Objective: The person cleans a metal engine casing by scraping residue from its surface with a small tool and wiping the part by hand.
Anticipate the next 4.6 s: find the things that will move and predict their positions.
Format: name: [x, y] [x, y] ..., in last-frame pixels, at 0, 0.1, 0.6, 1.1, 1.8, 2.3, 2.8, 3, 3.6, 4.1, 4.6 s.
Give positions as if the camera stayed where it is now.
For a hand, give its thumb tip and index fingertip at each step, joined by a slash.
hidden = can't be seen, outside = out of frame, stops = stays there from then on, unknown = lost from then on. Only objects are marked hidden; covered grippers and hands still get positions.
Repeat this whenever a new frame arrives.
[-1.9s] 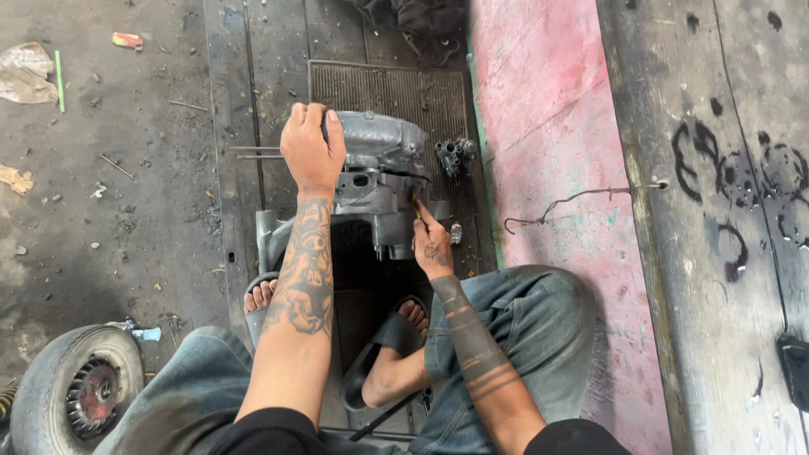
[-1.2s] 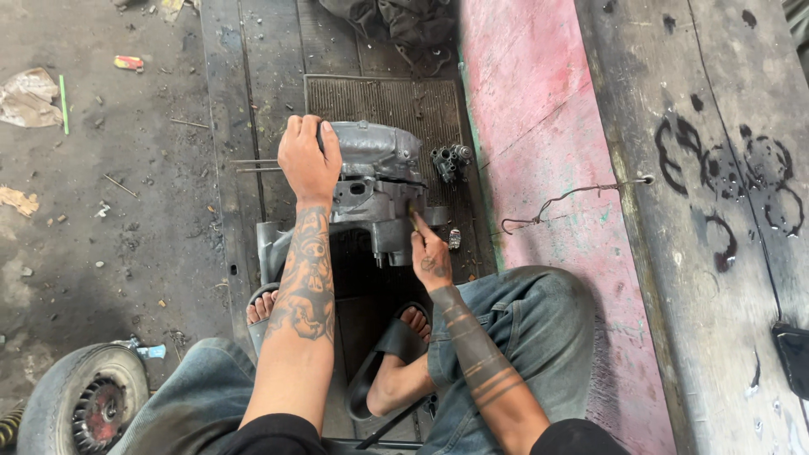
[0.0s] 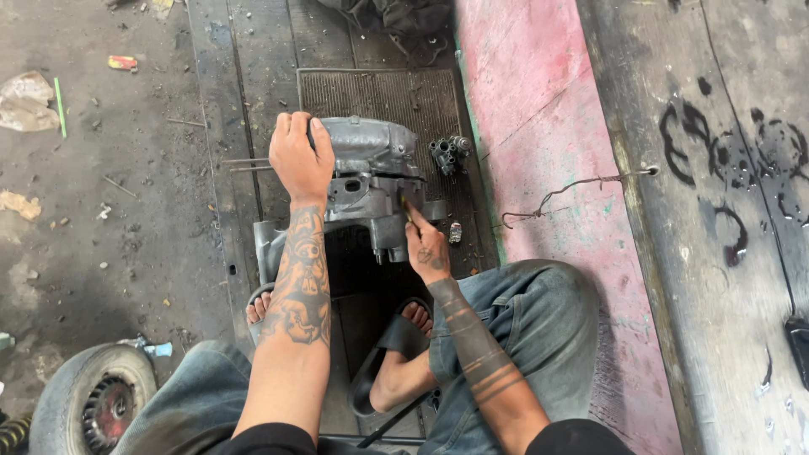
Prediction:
small yellow-handled brush: [406, 207] [418, 211] [406, 204] [413, 209] [428, 216] [427, 216] [422, 208] [412, 205] stops
right hand: [410, 226]/[405, 204] [419, 227]/[416, 206] [411, 230]/[407, 209] [415, 227]/[412, 205] [426, 228]/[425, 210] [425, 220]/[424, 203] [422, 223]/[420, 202] [414, 219]/[412, 200] stops

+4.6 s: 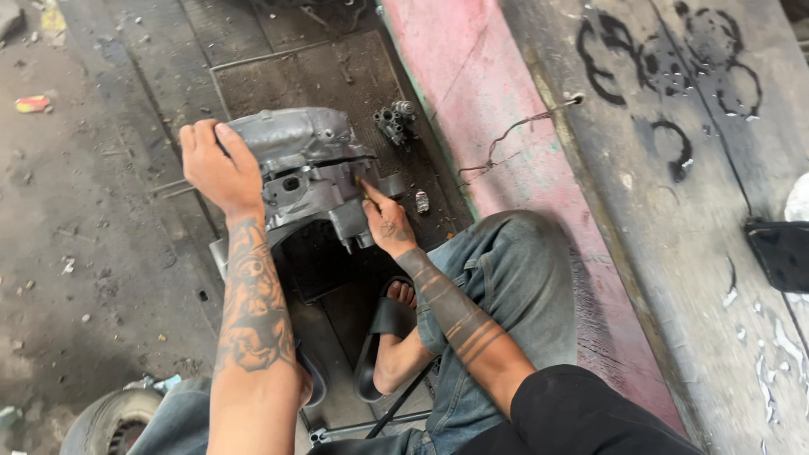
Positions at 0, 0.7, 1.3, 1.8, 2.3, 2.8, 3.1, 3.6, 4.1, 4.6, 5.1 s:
small yellow-handled brush: [364, 190] [384, 199] [372, 192] [381, 198] [384, 199] [374, 194] [377, 192] [371, 182] [373, 186] [364, 196] [352, 196]
right hand: [366, 204]/[360, 183] [383, 207]/[380, 189] [375, 204]/[370, 185] [382, 207]/[379, 189] [384, 207]/[382, 191] [375, 202]/[371, 182] [378, 204]/[375, 185] [374, 194]/[368, 173] [376, 201]/[371, 179] [367, 209]/[359, 187] [355, 212]/[350, 192]

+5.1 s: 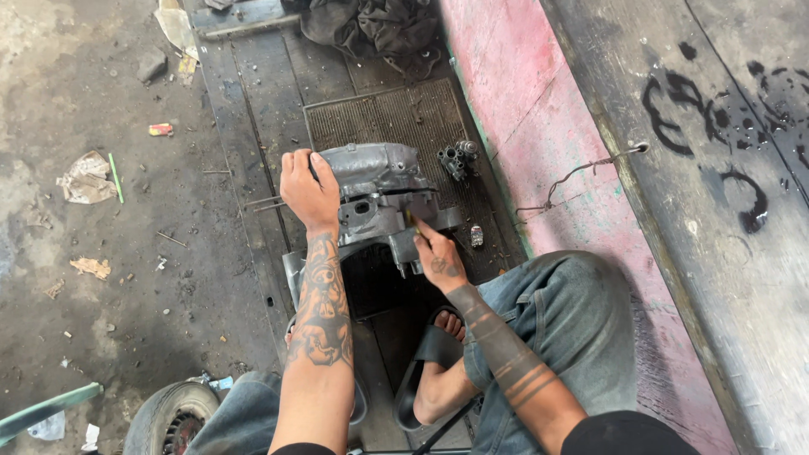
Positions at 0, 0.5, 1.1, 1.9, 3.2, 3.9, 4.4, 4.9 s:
small yellow-handled brush: [413, 224] [418, 222] [429, 227] [442, 207] [442, 205] [442, 209] [443, 213] [438, 202]
right hand: [415, 239]/[412, 221] [418, 242]/[412, 222] [430, 233]/[428, 219] [444, 215]/[442, 200] [438, 212]/[437, 198] [441, 215]/[439, 198] [446, 230]/[444, 211] [438, 213]/[436, 199]

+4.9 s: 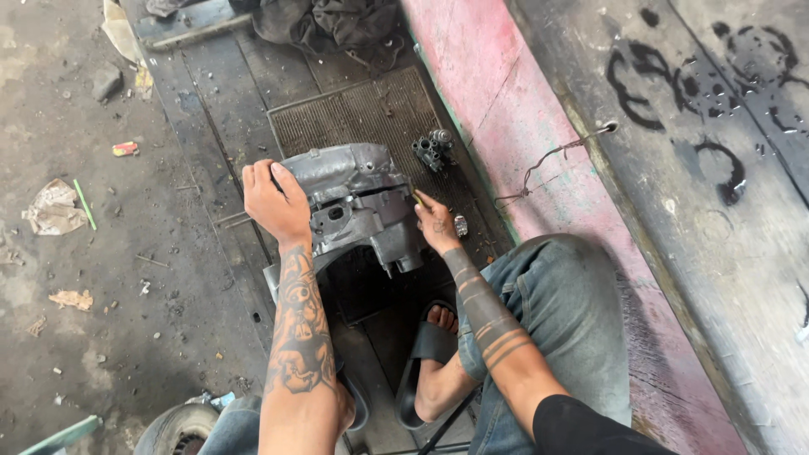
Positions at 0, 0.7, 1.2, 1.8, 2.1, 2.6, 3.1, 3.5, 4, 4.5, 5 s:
small yellow-handled brush: [416, 196] [419, 208] [419, 201] [419, 200] [423, 213] [402, 224] [402, 208] [406, 206] stops
right hand: [417, 208]/[414, 193] [421, 215]/[418, 198] [418, 207]/[415, 191] [417, 203]/[414, 190] [422, 220]/[421, 207] [403, 233]/[400, 215] [404, 222]/[400, 201] [405, 216]/[402, 196] [406, 217]/[404, 194] [408, 212]/[405, 191] [408, 209]/[403, 193]

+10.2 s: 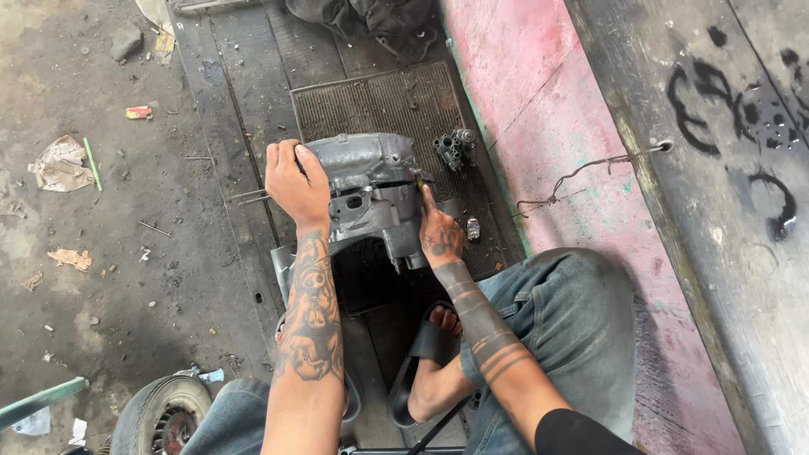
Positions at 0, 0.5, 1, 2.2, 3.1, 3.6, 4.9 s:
small yellow-handled brush: [422, 188] [424, 193] [427, 197] [429, 210] stops
left hand: [296, 147]/[302, 149] [292, 146]/[302, 151] [297, 147]/[302, 150] [345, 174]/[297, 144] [342, 170]/[300, 138] stops
right hand: [425, 212]/[425, 188] [426, 216]/[426, 191] [427, 216]/[431, 192] [432, 236]/[434, 206] stops

